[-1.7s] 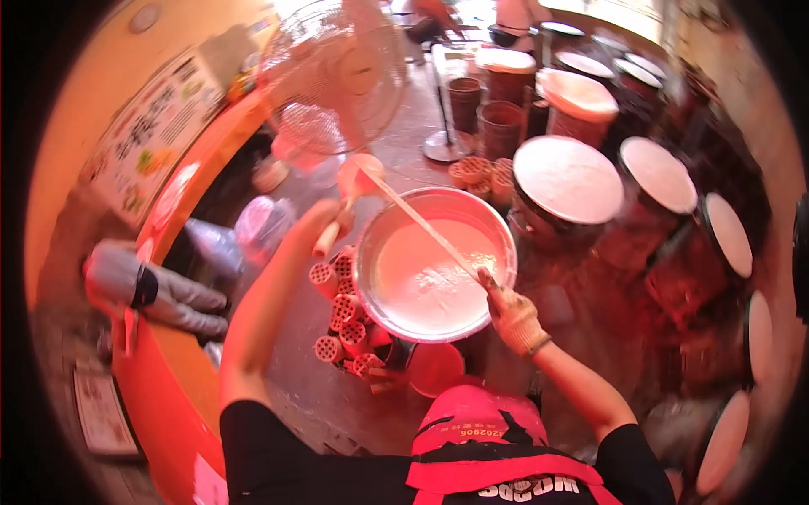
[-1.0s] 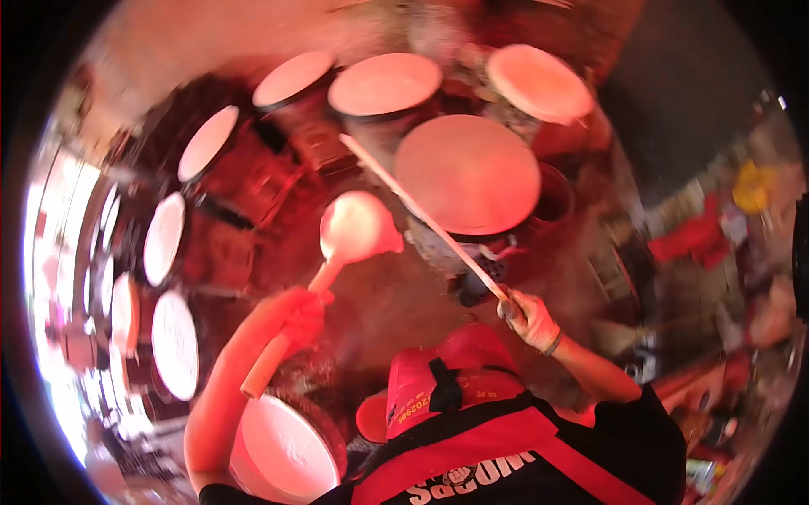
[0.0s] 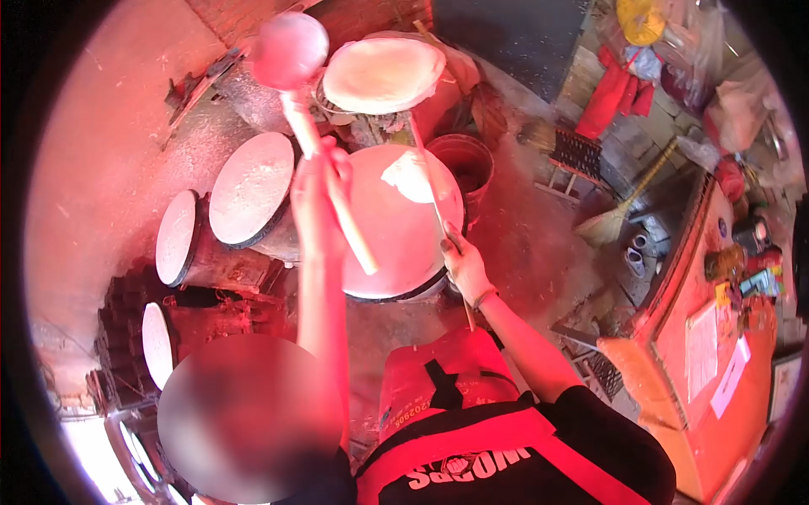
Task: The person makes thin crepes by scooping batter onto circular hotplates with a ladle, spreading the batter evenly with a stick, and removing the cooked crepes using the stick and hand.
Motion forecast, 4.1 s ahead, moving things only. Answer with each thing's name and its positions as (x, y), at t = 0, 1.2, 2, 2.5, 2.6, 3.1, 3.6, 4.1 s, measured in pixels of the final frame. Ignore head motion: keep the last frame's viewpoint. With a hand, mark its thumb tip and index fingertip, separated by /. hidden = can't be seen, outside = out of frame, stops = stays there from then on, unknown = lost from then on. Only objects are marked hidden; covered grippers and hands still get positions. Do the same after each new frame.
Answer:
metal ladle with pale handle: (310, 139) (291, 388) (359, 387) (378, 389) (376, 391) (384, 409) (342, 377) (313, 456)
long flat wooden spreading stick: (441, 221) (392, 235) (423, 205) (431, 194) (407, 203) (398, 226) (444, 278) (305, 267)
left hand: (318, 151)/(330, 145) (300, 379)/(302, 390) (363, 372)/(364, 362) (389, 371)/(381, 365) (391, 374)/(381, 365) (397, 389)/(386, 382) (364, 378)/(359, 363) (334, 458)/(329, 444)
right hand: (448, 239)/(451, 222) (391, 249)/(385, 246) (435, 218)/(431, 212) (443, 204)/(437, 200) (422, 208)/(413, 205) (446, 220)/(437, 224) (518, 303)/(503, 297) (304, 278)/(302, 284)

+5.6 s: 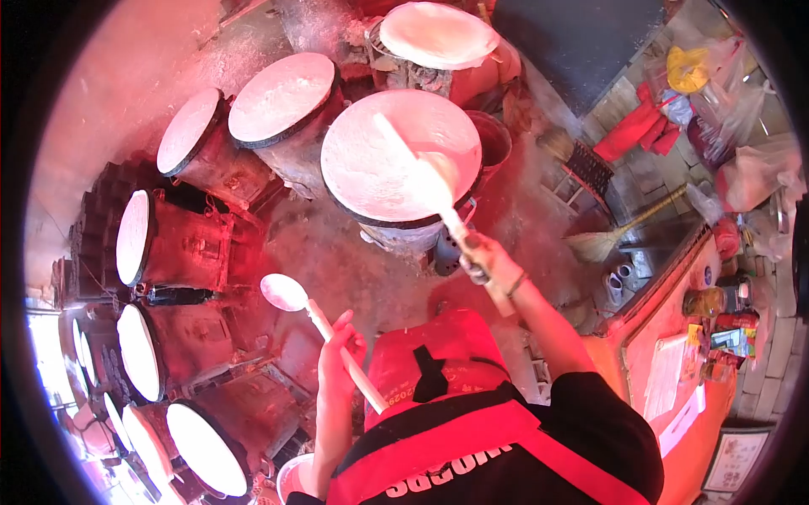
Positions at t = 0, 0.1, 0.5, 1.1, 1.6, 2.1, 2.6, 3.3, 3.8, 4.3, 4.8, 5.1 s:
metal ladle with pale handle: (325, 328) (331, 326) (351, 306) (354, 295) (364, 228) (357, 231) (283, 322) (209, 466) (192, 492) (157, 458) (153, 474) (166, 491)
long flat wooden spreading stick: (445, 208) (460, 202) (465, 195) (445, 188) (468, 223) (479, 187) (405, 208) (188, 380) (156, 414) (113, 415) (86, 405) (121, 419)
thin round crepe: (138, 352) (138, 352) (138, 352) (138, 352) (138, 352) (138, 352) (138, 352) (138, 352) (141, 359) (126, 384) (123, 439) (146, 447)
left hand: (349, 328)/(348, 314) (354, 323)/(356, 311) (364, 307)/(372, 303) (363, 303)/(367, 302) (372, 231)/(370, 234) (365, 238)/(368, 244) (291, 319)/(292, 324) (207, 459)/(211, 463) (194, 495)/(191, 487) (157, 461)/(156, 454) (153, 474)/(151, 468) (164, 490)/(164, 485)
right hand: (467, 238)/(459, 237) (479, 224)/(470, 222) (464, 201)/(459, 191) (451, 207)/(451, 199) (473, 254)/(471, 240) (475, 224)/(468, 214) (450, 253)/(449, 235) (210, 370)/(220, 362) (153, 389)/(145, 387) (101, 392)/(101, 390) (88, 415)/(92, 414) (130, 426)/(132, 424)

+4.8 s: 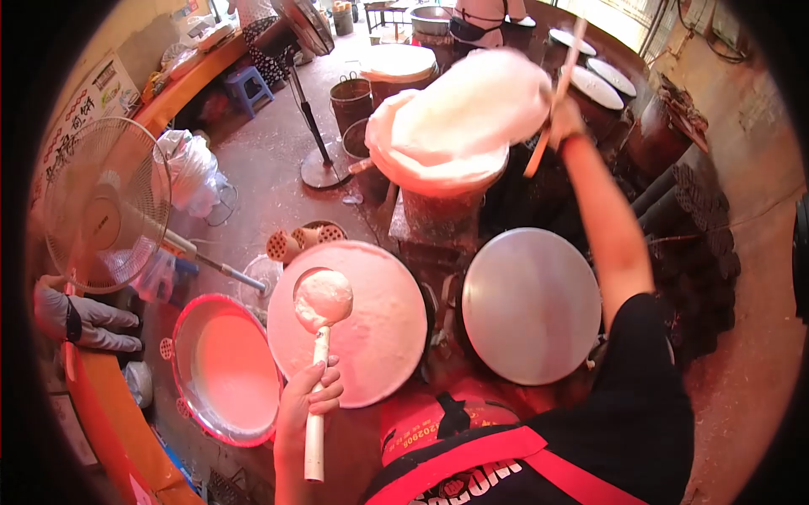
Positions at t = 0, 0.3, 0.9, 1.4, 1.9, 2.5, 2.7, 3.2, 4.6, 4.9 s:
metal ladle with pale handle: (320, 356) (298, 296) (400, 315) (595, 338) (599, 296) (504, 329) (461, 381) (430, 421) (477, 472) (469, 451)
long flat wooden spreading stick: (557, 98) (496, 148) (562, 223) (624, 362) (595, 350) (566, 326) (562, 336) (549, 343) (566, 327) (598, 356)
thin round crepe: (470, 107) (440, 136) stops
left hand: (317, 363)/(332, 361) (297, 302)/(309, 303) (404, 324)/(410, 322) (587, 354)/(588, 336) (585, 310)/(593, 300) (498, 350)/(494, 344) (471, 391)/(470, 396) (447, 424)/(445, 427) (497, 467)/(489, 456) (489, 450)/(484, 436)
right hand: (541, 88)/(536, 97) (476, 163)/(476, 169) (572, 298)/(555, 289) (628, 399)/(623, 382) (589, 368)/(594, 353) (561, 336)/(563, 325) (564, 348)/(560, 339) (551, 358)/(546, 351) (583, 339)/(570, 332) (602, 368)/(593, 358)

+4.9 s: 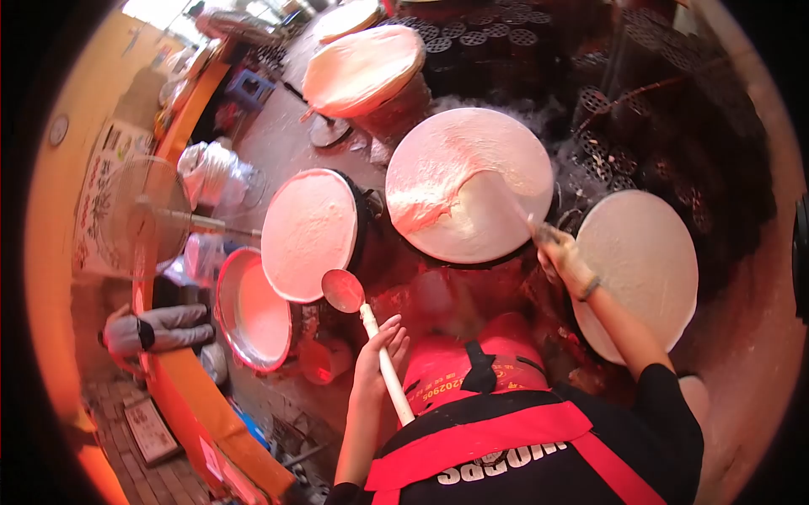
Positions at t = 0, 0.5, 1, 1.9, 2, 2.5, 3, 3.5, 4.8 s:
metal ladle with pale handle: (372, 328) (326, 321) (282, 357) (309, 347) (313, 347) (352, 335) (368, 329) (354, 316) (389, 254)
long flat wooden spreading stick: (531, 223) (453, 275) (373, 242) (423, 295) (446, 302) (491, 282) (531, 242) (478, 239) (482, 283)
left hand: (391, 329)/(396, 316) (341, 332)/(350, 321) (294, 364)/(299, 351) (325, 359)/(330, 343) (329, 358)/(335, 344) (371, 346)/(376, 330) (390, 337)/(394, 324) (362, 322)/(364, 320) (396, 244)/(394, 248)
right hand: (536, 237)/(529, 228) (450, 318)/(442, 301) (370, 256)/(370, 256) (421, 320)/(433, 301) (435, 322)/(449, 305) (493, 300)/(488, 291) (536, 261)/(531, 256) (467, 254)/(477, 237) (479, 295)/(481, 279)

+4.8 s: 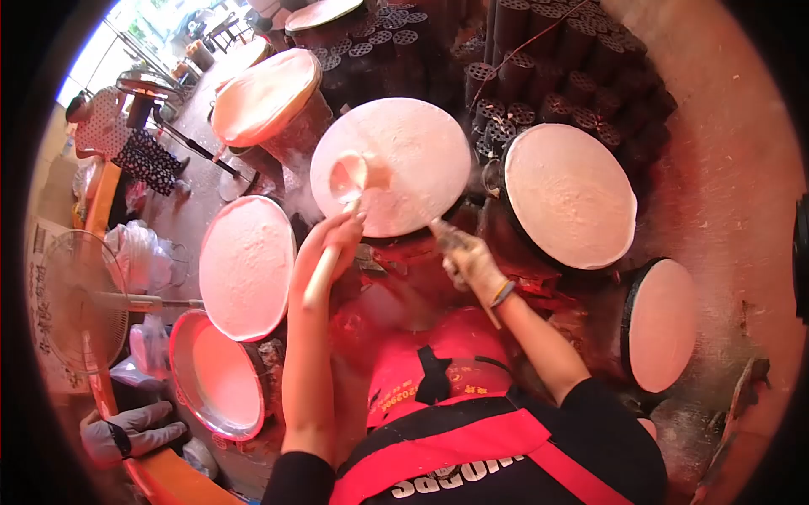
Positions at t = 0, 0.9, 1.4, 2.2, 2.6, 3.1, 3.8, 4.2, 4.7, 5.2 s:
metal ladle with pale handle: (343, 223) (416, 220) (411, 237) (375, 314) (362, 319) (309, 370) (235, 443) (207, 404) (189, 392) (196, 413)
long flat wooden spreading stick: (439, 230) (496, 221) (470, 239) (509, 277) (514, 243) (419, 167) (224, 353) (156, 37) (327, 40) (307, 69)
thin round crepe: (247, 268) (247, 268) (247, 268) (247, 268) (247, 268) (247, 268) (247, 268) (190, 100) (275, 82) (266, 93)
left hand: (347, 212)/(346, 214) (428, 218)/(425, 222) (416, 225)/(420, 229) (375, 308)/(384, 307) (362, 314)/(373, 312) (307, 372)/(317, 360) (233, 437)/(238, 441) (206, 405)/(208, 408) (187, 398)/(189, 384) (195, 416)/(195, 406)
right hand: (441, 239)/(436, 228) (511, 257)/(508, 243) (498, 284)/(494, 265) (544, 306)/(532, 307) (552, 303)/(553, 281) (467, 251)/(469, 222) (238, 325)/(240, 320) (151, 56)/(164, 54) (320, 61)/(324, 65) (304, 89)/(300, 89)

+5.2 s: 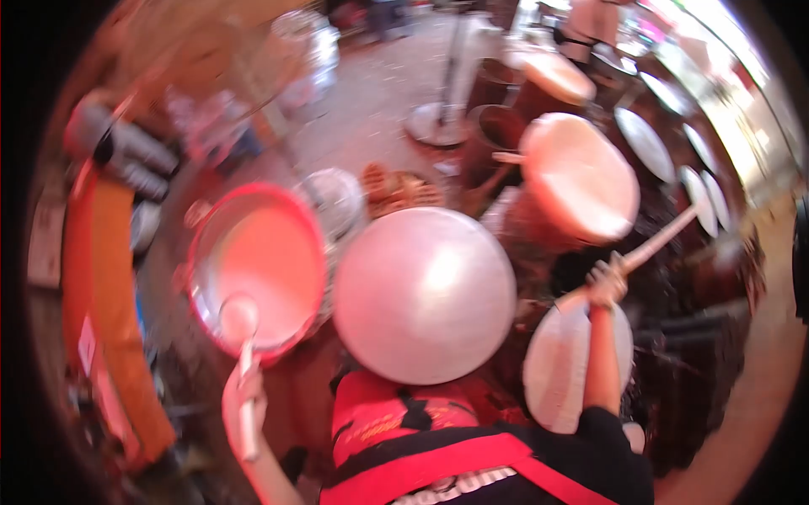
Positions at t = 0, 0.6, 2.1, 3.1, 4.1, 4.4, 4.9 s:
metal ladle with pale handle: (245, 364) (254, 304) (214, 255) (385, 300) (256, 359) (267, 370) (296, 392)
long flat wooden spreading stick: (632, 259) (241, 271) (267, 284) (458, 329) (420, 343) (404, 306) (422, 310)
left hand: (240, 363)/(250, 355) (251, 304)/(251, 302) (211, 277)/(210, 263) (392, 304)/(394, 306) (271, 371)/(268, 372) (285, 379)/(282, 384) (313, 393)/(312, 395)
right hand: (615, 265)/(610, 253) (271, 310)/(264, 289) (321, 370)/(318, 343) (445, 354)/(460, 339) (408, 356)/(421, 345) (402, 321)/(412, 308) (424, 328)/(429, 312)

